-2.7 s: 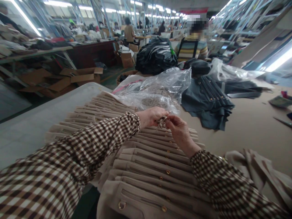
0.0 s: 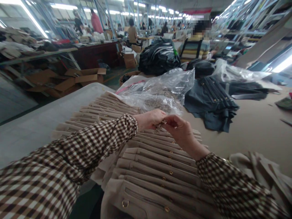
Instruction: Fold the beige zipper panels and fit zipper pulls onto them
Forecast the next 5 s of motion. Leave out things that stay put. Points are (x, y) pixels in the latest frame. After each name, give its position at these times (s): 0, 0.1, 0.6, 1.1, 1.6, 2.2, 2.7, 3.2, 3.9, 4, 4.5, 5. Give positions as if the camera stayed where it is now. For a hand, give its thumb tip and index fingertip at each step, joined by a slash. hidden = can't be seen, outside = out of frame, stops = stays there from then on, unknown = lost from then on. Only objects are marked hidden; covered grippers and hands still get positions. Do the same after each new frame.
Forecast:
bunch of beige zipper pulls: (160, 125) (160, 127) (157, 131) hidden hidden (159, 128) (165, 126) (164, 129) (160, 138) hidden hidden hidden
beige zipper pull: hidden hidden (172, 125) (170, 131) (168, 133) hidden hidden hidden hidden hidden hidden hidden
beige zipper pull: hidden hidden hidden hidden hidden hidden hidden (169, 125) (174, 135) (174, 137) (173, 138) hidden
left hand: (171, 120)/(169, 124) (173, 121)/(171, 125) (176, 126)/(168, 128) (167, 133)/(162, 135) (164, 133)/(160, 135) (173, 120)/(169, 125) (171, 114)/(171, 118) (170, 117)/(169, 121) (172, 136)/(167, 138) (171, 137)/(167, 139) (168, 138)/(166, 141) (163, 131)/(161, 135)
right hand: (164, 124)/(164, 122) (165, 124)/(164, 124) (171, 127)/(173, 127) (174, 135)/(172, 138) (174, 137)/(173, 139) (166, 133)/(165, 132) (166, 132)/(168, 130) (171, 127)/(172, 128) (177, 139)/(176, 142) (178, 140)/(176, 143) (179, 142)/(176, 145) (174, 140)/(169, 141)

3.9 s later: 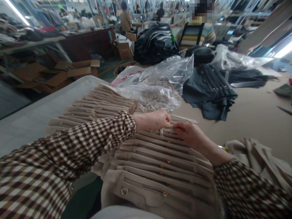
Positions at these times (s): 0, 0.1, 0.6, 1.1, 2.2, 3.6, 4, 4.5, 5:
bunch of beige zipper pulls: (157, 129) hidden hidden hidden hidden (163, 131) (163, 131) (158, 137) hidden
beige zipper pull: (162, 132) (162, 132) (162, 132) (162, 132) (179, 136) hidden hidden hidden hidden
beige zipper pull: hidden hidden hidden hidden hidden hidden hidden (175, 128) (170, 136)
left hand: (169, 127)/(165, 129) (169, 127)/(165, 130) (166, 128)/(164, 132) (160, 122)/(159, 126) (174, 134)/(172, 137) (179, 122)/(174, 127) (176, 122)/(174, 127) (176, 130)/(170, 133) (166, 135)/(163, 139)
right hand: (175, 130)/(173, 133) (175, 131)/(173, 134) (177, 133)/(174, 136) (172, 130)/(167, 131) (183, 138)/(180, 141) (170, 138)/(166, 135) (170, 132)/(169, 135) (172, 135)/(172, 128) (174, 141)/(171, 144)

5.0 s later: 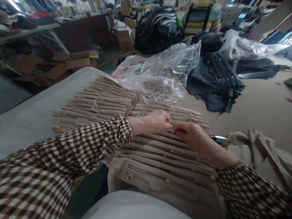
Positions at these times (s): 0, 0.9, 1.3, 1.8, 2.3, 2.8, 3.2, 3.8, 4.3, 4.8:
bunch of beige zipper pulls: hidden hidden hidden (161, 126) (161, 133) (157, 138) (158, 135) (159, 130) (160, 126) (164, 128)
left hand: (170, 126)/(166, 129) (166, 127)/(164, 129) (164, 126)/(163, 129) (177, 115)/(171, 121) (178, 123)/(172, 126) (174, 134)/(169, 136) (166, 134)/(164, 137) (165, 131)/(162, 134) (175, 118)/(170, 123) (174, 116)/(173, 118)
right hand: (177, 132)/(175, 135) (176, 131)/(178, 137) (177, 130)/(177, 135) (168, 133)/(165, 130) (168, 130)/(171, 132) (177, 136)/(178, 136) (178, 137)/(173, 140) (176, 137)/(174, 140) (171, 136)/(170, 136) (172, 139)/(174, 143)

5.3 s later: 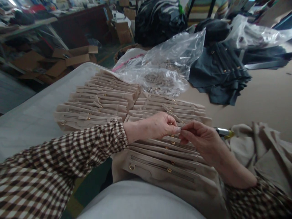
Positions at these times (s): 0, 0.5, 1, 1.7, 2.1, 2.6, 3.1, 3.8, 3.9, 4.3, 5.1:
bunch of beige zipper pulls: (165, 134) hidden hidden (162, 118) (159, 121) (161, 131) (159, 135) (162, 146) (162, 145) (162, 139) (162, 130)
beige zipper pull: (178, 130) (174, 132) (173, 131) (176, 119) (168, 126) hidden hidden hidden hidden hidden hidden
beige zipper pull: hidden hidden hidden hidden hidden hidden (176, 129) (179, 138) (177, 137) (173, 141) hidden
left hand: (180, 132)/(175, 136) (172, 132)/(167, 137) (170, 132)/(165, 137) (174, 122)/(172, 124) (168, 125)/(166, 128) (175, 111)/(176, 123) (180, 118)/(171, 128) (181, 142)/(172, 145) (179, 141)/(172, 144) (169, 137)/(166, 143) (166, 136)/(168, 130)
right hand: (180, 132)/(182, 134) (179, 135)/(174, 139) (177, 135)/(174, 138) (182, 123)/(179, 126) (173, 134)/(172, 139) (167, 129)/(166, 128) (181, 129)/(182, 129) (182, 140)/(176, 141) (181, 141)/(175, 142) (180, 143)/(175, 145) (176, 138)/(174, 140)

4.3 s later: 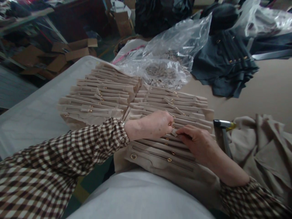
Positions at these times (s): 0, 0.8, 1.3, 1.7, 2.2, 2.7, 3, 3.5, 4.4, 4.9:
bunch of beige zipper pulls: (163, 130) (163, 122) (166, 123) (166, 125) hidden hidden hidden (162, 129) hidden hidden
left hand: (170, 128)/(167, 133) (167, 127)/(169, 121) (172, 137)/(182, 127) (171, 138)/(178, 133) (169, 134)/(163, 140) (164, 135)/(157, 140) (162, 136)/(156, 138) (163, 134)/(169, 130) (163, 140)/(157, 146) (162, 140)/(156, 144)
right hand: (181, 134)/(176, 136) (177, 129)/(175, 131) (168, 124)/(163, 125) (172, 128)/(171, 131) (178, 137)/(179, 142) (174, 140)/(176, 145) (172, 138)/(175, 144) (167, 131)/(163, 131) (173, 145)/(172, 150) (172, 145)/(172, 148)

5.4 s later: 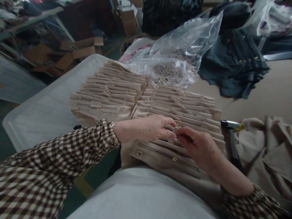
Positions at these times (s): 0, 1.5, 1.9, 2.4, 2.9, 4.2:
bunch of beige zipper pulls: (168, 128) hidden hidden hidden (170, 138) hidden
left hand: (174, 136)/(176, 131) (179, 150)/(176, 155) (177, 147)/(170, 151) (174, 144)/(166, 147) (186, 127)/(186, 130) (169, 155)/(162, 159)
right hand: (178, 137)/(175, 138) (185, 152)/(181, 155) (186, 152)/(181, 154) (184, 150)/(181, 153) (172, 141)/(175, 136) (182, 161)/(177, 164)

